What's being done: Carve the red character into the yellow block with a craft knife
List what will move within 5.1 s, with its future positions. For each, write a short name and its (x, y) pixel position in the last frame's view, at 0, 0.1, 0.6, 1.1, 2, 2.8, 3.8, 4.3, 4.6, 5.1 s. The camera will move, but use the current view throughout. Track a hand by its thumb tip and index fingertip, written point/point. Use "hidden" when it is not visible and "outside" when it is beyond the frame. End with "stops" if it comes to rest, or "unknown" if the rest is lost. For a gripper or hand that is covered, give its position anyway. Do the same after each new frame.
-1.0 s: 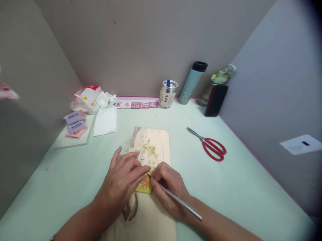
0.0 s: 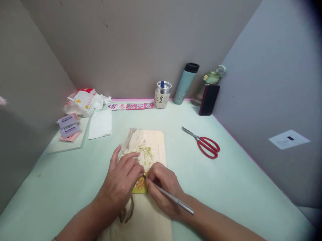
yellow rubber block with red character: (140, 183) (139, 183) (139, 183) (137, 182) (135, 185) (134, 180) stops
silver craft knife: (169, 195) (167, 194) (167, 194) (167, 195) (169, 192) (172, 187) (169, 184) (165, 202) stops
left hand: (138, 170)/(141, 176) (138, 170)/(141, 177) (134, 169)/(140, 175) (125, 166)/(127, 170) (131, 190)/(139, 170) (134, 187)/(135, 172) stops
right hand: (149, 180)/(153, 188) (149, 180)/(153, 188) (149, 180)/(153, 188) (148, 179)/(154, 188) (146, 183)/(154, 188) (149, 179)/(150, 182) (147, 178)/(150, 185) (146, 182)/(145, 191) stops

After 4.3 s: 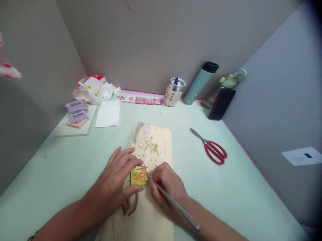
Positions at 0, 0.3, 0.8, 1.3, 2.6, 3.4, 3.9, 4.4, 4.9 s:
silver craft knife: (173, 202) (172, 203) (173, 203) (173, 202) (179, 199) (178, 200) (179, 199) (179, 200) (181, 199)
left hand: (138, 181)/(142, 167) (138, 181)/(142, 167) (137, 181)/(142, 167) (137, 182)/(142, 167) (142, 185)/(141, 168) (137, 190)/(144, 166) (138, 191)/(144, 166) stops
right hand: (154, 179)/(153, 188) (154, 179)/(152, 189) (155, 179)/(153, 188) (155, 178)/(154, 190) (156, 178)/(162, 188) (155, 180)/(161, 190) (157, 179)/(163, 190) (155, 181)/(160, 190) (159, 180)/(165, 191)

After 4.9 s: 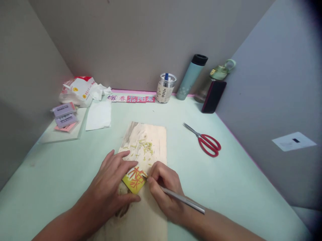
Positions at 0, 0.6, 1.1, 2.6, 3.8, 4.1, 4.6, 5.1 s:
silver craft knife: (174, 195) (172, 194) (171, 190) (171, 189) (172, 197) (160, 211) (156, 213) (160, 212)
left hand: (135, 192)/(137, 167) (135, 190)/(138, 166) (134, 190)/(138, 166) (135, 189)/(138, 167) (131, 187)/(137, 166) stops
right hand: (151, 178)/(157, 188) (149, 176)/(155, 186) (149, 176)/(155, 185) (148, 174)/(154, 184) (149, 178)/(155, 188) (146, 185)/(146, 201) stops

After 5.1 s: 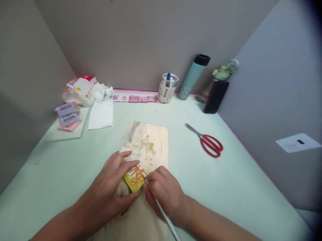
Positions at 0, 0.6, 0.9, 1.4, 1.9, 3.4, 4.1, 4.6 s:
silver craft knife: (162, 212) (170, 210) (169, 211) (169, 212) (169, 211) (170, 208) (172, 206) (173, 203)
right hand: (148, 186)/(148, 200) (151, 183)/(153, 199) (150, 184)/(151, 198) (150, 186)/(152, 200) (149, 183)/(151, 198) (148, 187)/(152, 200) (149, 182)/(154, 195) (151, 181)/(157, 194)

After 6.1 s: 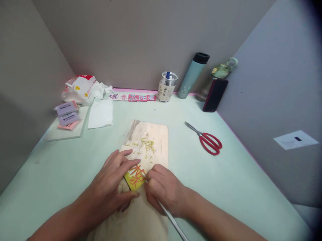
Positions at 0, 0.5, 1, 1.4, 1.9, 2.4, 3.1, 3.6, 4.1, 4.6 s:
yellow rubber block with red character: (135, 177) (135, 183) (136, 183) (137, 183) (136, 185) (135, 182) (135, 175) (138, 170) (140, 174) (140, 174)
silver craft knife: (166, 211) (167, 213) (181, 191) (174, 178) (149, 180) (151, 183) (177, 169) (176, 168) (175, 170) (171, 173)
left hand: (132, 185)/(139, 163) (137, 172)/(143, 175) (136, 169)/(138, 176) (137, 167)/(138, 177) (136, 171)/(137, 180) (130, 168)/(132, 161) (134, 179)/(139, 159) (133, 178)/(138, 155) stops
right hand: (148, 185)/(152, 201) (147, 185)/(152, 201) (157, 170)/(158, 176) (151, 168)/(151, 167) (139, 190)/(136, 158) (138, 192)/(136, 165) (154, 167)/(151, 172) (152, 166)/(153, 167) (149, 170)/(151, 173) (147, 176)/(152, 181)

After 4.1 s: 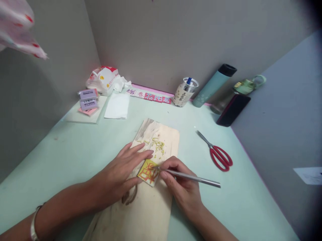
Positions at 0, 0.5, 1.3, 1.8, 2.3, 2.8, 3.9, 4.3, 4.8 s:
silver craft knife: (188, 177) (182, 178) (181, 182) (178, 182) (182, 188) (183, 192) (177, 215) (181, 212) (178, 214)
left hand: (139, 174)/(151, 154) (139, 174)/(151, 154) (141, 174)/(150, 153) (141, 174)/(150, 153) (143, 180)/(150, 154) (142, 186)/(151, 160) stops
right hand: (161, 170)/(161, 173) (158, 175)/(161, 182) (157, 176)/(161, 186) (155, 175)/(159, 186) (157, 177)/(162, 188) (156, 179)/(163, 189) (158, 190)/(156, 203) (159, 187)/(160, 203) (156, 187)/(158, 198)

